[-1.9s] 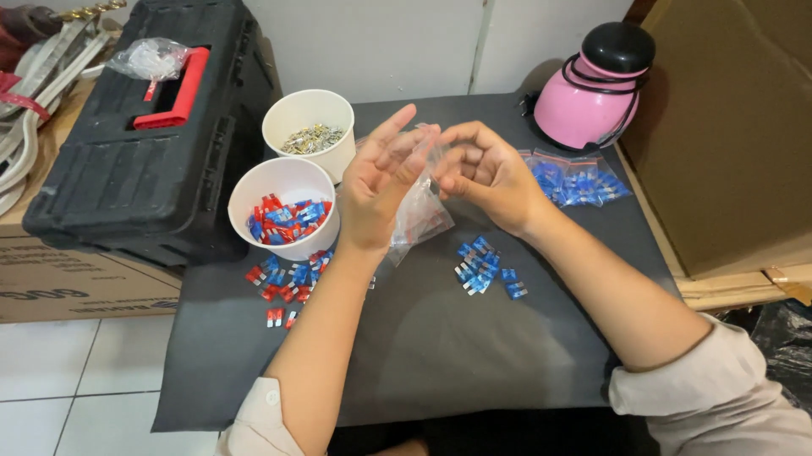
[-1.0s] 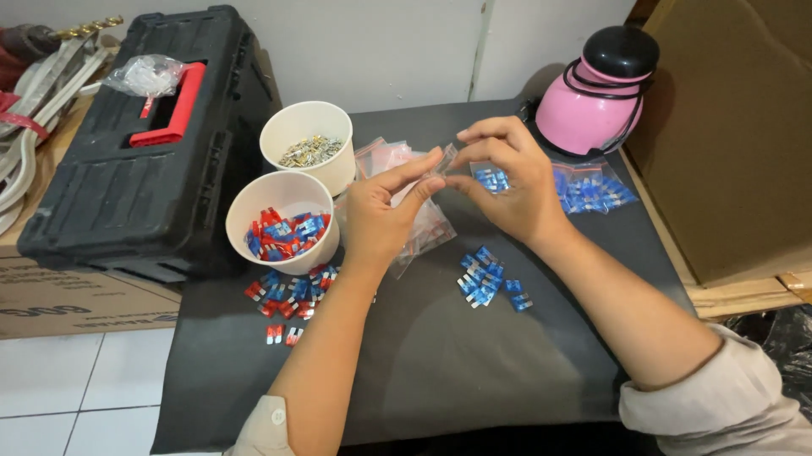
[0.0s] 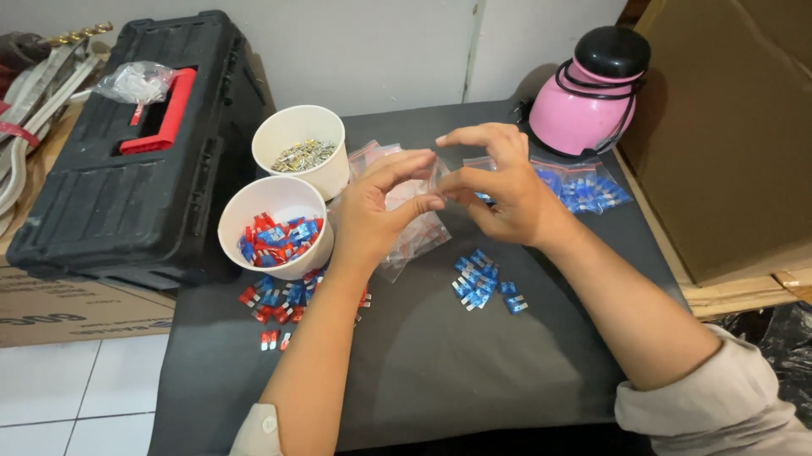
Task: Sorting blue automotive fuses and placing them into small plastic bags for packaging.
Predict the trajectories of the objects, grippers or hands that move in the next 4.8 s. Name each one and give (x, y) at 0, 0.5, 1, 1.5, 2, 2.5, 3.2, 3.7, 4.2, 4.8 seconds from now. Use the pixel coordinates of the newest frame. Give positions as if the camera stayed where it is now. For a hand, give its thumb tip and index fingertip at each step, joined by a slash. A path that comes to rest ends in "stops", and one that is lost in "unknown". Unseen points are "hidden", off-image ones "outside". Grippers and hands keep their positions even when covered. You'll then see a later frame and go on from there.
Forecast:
small clear zip bag: (429, 181) (427, 183) (429, 184) (429, 185) (409, 173) (418, 180) (416, 182) (427, 183) (438, 200) (433, 190)
blue blade fuse: (478, 257) (478, 257) (478, 257) (478, 257) (478, 257) (478, 257) (476, 258) (456, 180) (448, 177) hidden
left hand: (444, 201)/(428, 154) (452, 200)/(428, 160) (451, 202)/(430, 158) (447, 199)/(432, 157) (378, 156)/(387, 119) (397, 169)/(404, 130) (430, 179)/(415, 138) (443, 194)/(426, 150) (449, 200)/(441, 166) (443, 195)/(433, 164)
right hand: (444, 187)/(438, 193) (448, 182)/(434, 189) (449, 182)/(436, 190) (449, 186)/(442, 190) (433, 185)/(436, 150) (443, 171)/(434, 175) (477, 256)/(471, 248) (462, 179)/(463, 171) (458, 163)/(459, 168) (466, 223)/(464, 212)

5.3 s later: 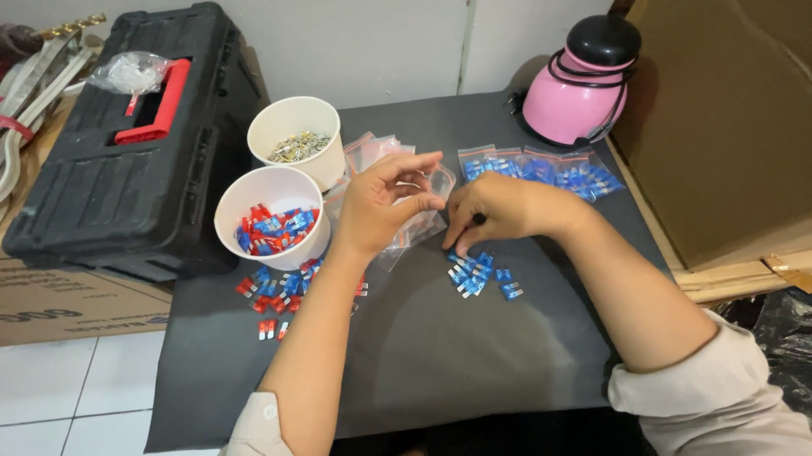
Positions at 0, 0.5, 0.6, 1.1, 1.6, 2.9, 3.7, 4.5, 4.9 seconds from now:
blue blade fuse: (454, 256) (455, 237) (455, 198) (446, 169) (444, 174) hidden hidden hidden hidden
blue blade fuse: (485, 260) (485, 260) (485, 260) (485, 260) (485, 260) (465, 185) (444, 176) hidden hidden
right hand: (455, 255)/(446, 246) (455, 240)/(453, 232) (458, 200)/(459, 192) (450, 161)/(449, 159) (451, 165)/(447, 167) (461, 185)/(463, 174) (445, 171)/(446, 166) (470, 265)/(459, 247) (469, 268)/(457, 253)

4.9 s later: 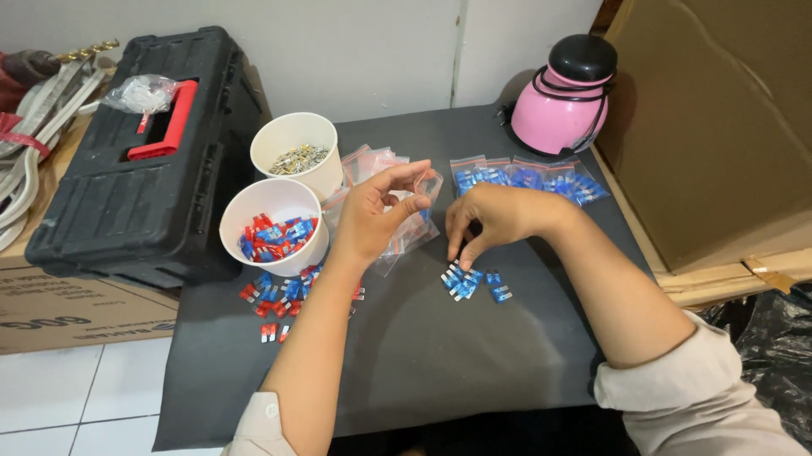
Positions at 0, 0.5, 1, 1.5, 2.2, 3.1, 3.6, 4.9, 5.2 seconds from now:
small clear zip bag: (425, 194) (425, 196) (431, 204) (431, 208) (417, 188) (416, 183) (424, 199) (397, 169) (399, 174)
blue blade fuse: (457, 267) (441, 201) (436, 188) hidden hidden hidden hidden hidden hidden
blue blade fuse: (449, 279) (449, 279) (449, 279) (449, 279) (447, 278) (436, 184) (430, 191) hidden hidden
left hand: (433, 200)/(425, 162) (434, 200)/(426, 164) (442, 210)/(436, 174) (440, 211)/(436, 177) (417, 175)/(418, 150) (424, 184)/(420, 148) (438, 199)/(435, 167) (362, 155)/(380, 123) (413, 192)/(389, 131)
right hand: (459, 272)/(448, 258) (444, 203)/(449, 196) (439, 183)/(444, 178) (436, 181)/(434, 177) (445, 281)/(426, 275) (445, 183)/(445, 177) (433, 176)/(432, 185) (478, 286)/(457, 266) (467, 284)/(457, 269)

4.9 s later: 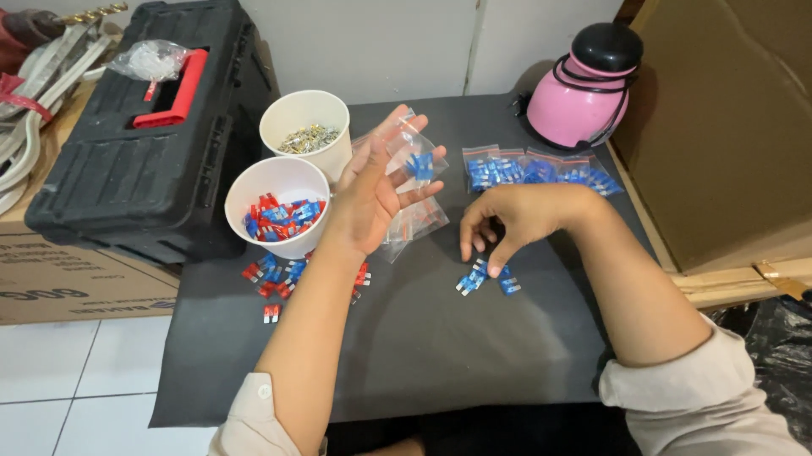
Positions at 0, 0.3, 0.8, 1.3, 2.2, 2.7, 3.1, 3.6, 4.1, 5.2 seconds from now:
small clear zip bag: (415, 155) (416, 160) (415, 162) (439, 177) (437, 189) (443, 184) (446, 191) (425, 161) (423, 156) (426, 147)
blue blade fuse: (480, 266) (477, 263) (455, 196) (463, 144) (447, 168) (458, 162) (457, 173) hidden hidden hidden
left hand: (380, 137)/(399, 107) (431, 179)/(408, 115) (429, 179)/(416, 126) (451, 196)/(445, 151) (461, 209)/(452, 169) (462, 201)/(457, 161) (455, 198)/(453, 166) (389, 143)/(416, 118) (387, 146)/(414, 119) (438, 174)/(426, 161)
right hand: (489, 279)/(468, 258) (479, 276)/(469, 261) (455, 187)/(456, 196) (467, 137)/(465, 135) (452, 162)/(452, 163) (461, 153)/(458, 159) (460, 161)/(454, 164) (452, 166)/(453, 117) (429, 175)/(436, 169) (431, 180)/(436, 146)

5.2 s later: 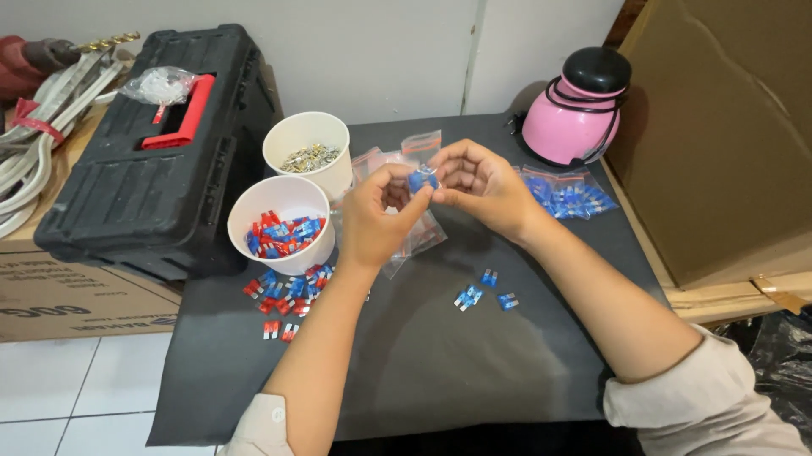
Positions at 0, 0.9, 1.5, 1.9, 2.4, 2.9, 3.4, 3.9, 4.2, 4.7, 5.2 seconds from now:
small clear zip bag: (422, 165) (436, 166) (431, 166) (422, 160) (427, 184) (417, 181) (414, 184) (423, 197) (426, 198) (431, 198) (438, 205)
blue blade fuse: (488, 279) (488, 279) (488, 279) (488, 279) (488, 279) (488, 279) (488, 279) (492, 275) (487, 272) (463, 181) (446, 191)
left hand: (434, 190)/(422, 178) (436, 184)/(426, 166) (428, 182)/(423, 162) (426, 180)/(418, 161) (424, 192)/(421, 141) (425, 192)/(414, 147) (427, 191)/(418, 147) (445, 204)/(431, 171) (448, 204)/(428, 177) (448, 206)/(431, 178) (461, 220)/(445, 178)
right hand: (428, 196)/(433, 163) (435, 189)/(437, 149) (455, 160)/(461, 130) (447, 189)/(450, 135) (449, 190)/(440, 146) (445, 193)/(430, 154) (493, 289)/(479, 276) (489, 278)/(487, 269) (490, 286)/(478, 271) (462, 188)/(466, 175) (451, 182)/(449, 188)

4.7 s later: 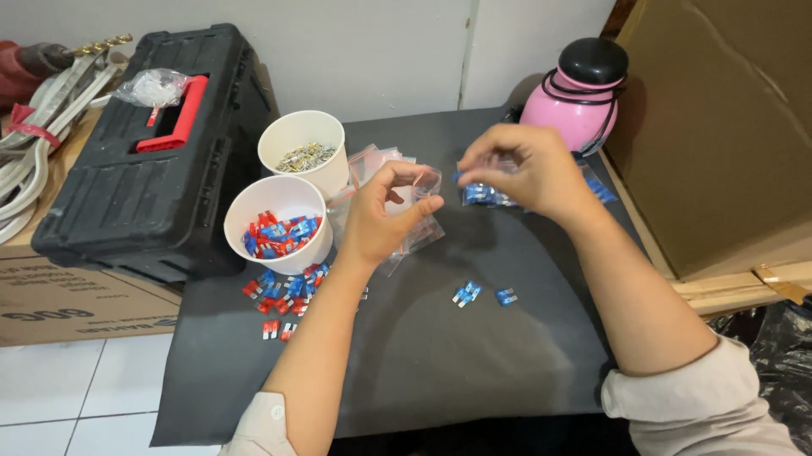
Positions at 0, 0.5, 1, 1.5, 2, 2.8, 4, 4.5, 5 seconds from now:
small clear zip bag: (426, 194) (434, 201) (423, 189) (420, 192) (432, 198) (426, 197) (434, 207) (420, 201) (434, 235)
blue blade fuse: (457, 176) (439, 186) hidden hidden hidden hidden hidden hidden hidden
blue blade fuse: (471, 290) (471, 290) (471, 290) (448, 238) (436, 189) hidden hidden hidden hidden
blue blade fuse: (461, 298) (461, 298) (461, 298) (461, 298) (461, 298) (457, 278) hidden hidden hidden
left hand: (444, 202)/(427, 174) (457, 216)/(440, 173) (445, 197)/(432, 160) (432, 186)/(426, 162) (454, 207)/(438, 173) (443, 197)/(431, 166) (454, 205)/(440, 175) (430, 181)/(437, 171) (453, 281)/(462, 215)
right hand: (458, 182)/(461, 169) (446, 177)/(443, 183) (473, 285)/(456, 261) (452, 245)/(452, 235) (445, 175)/(442, 177) (463, 279)/(458, 277) (447, 195)/(446, 201) (460, 242)/(454, 204) (481, 239)/(480, 221)

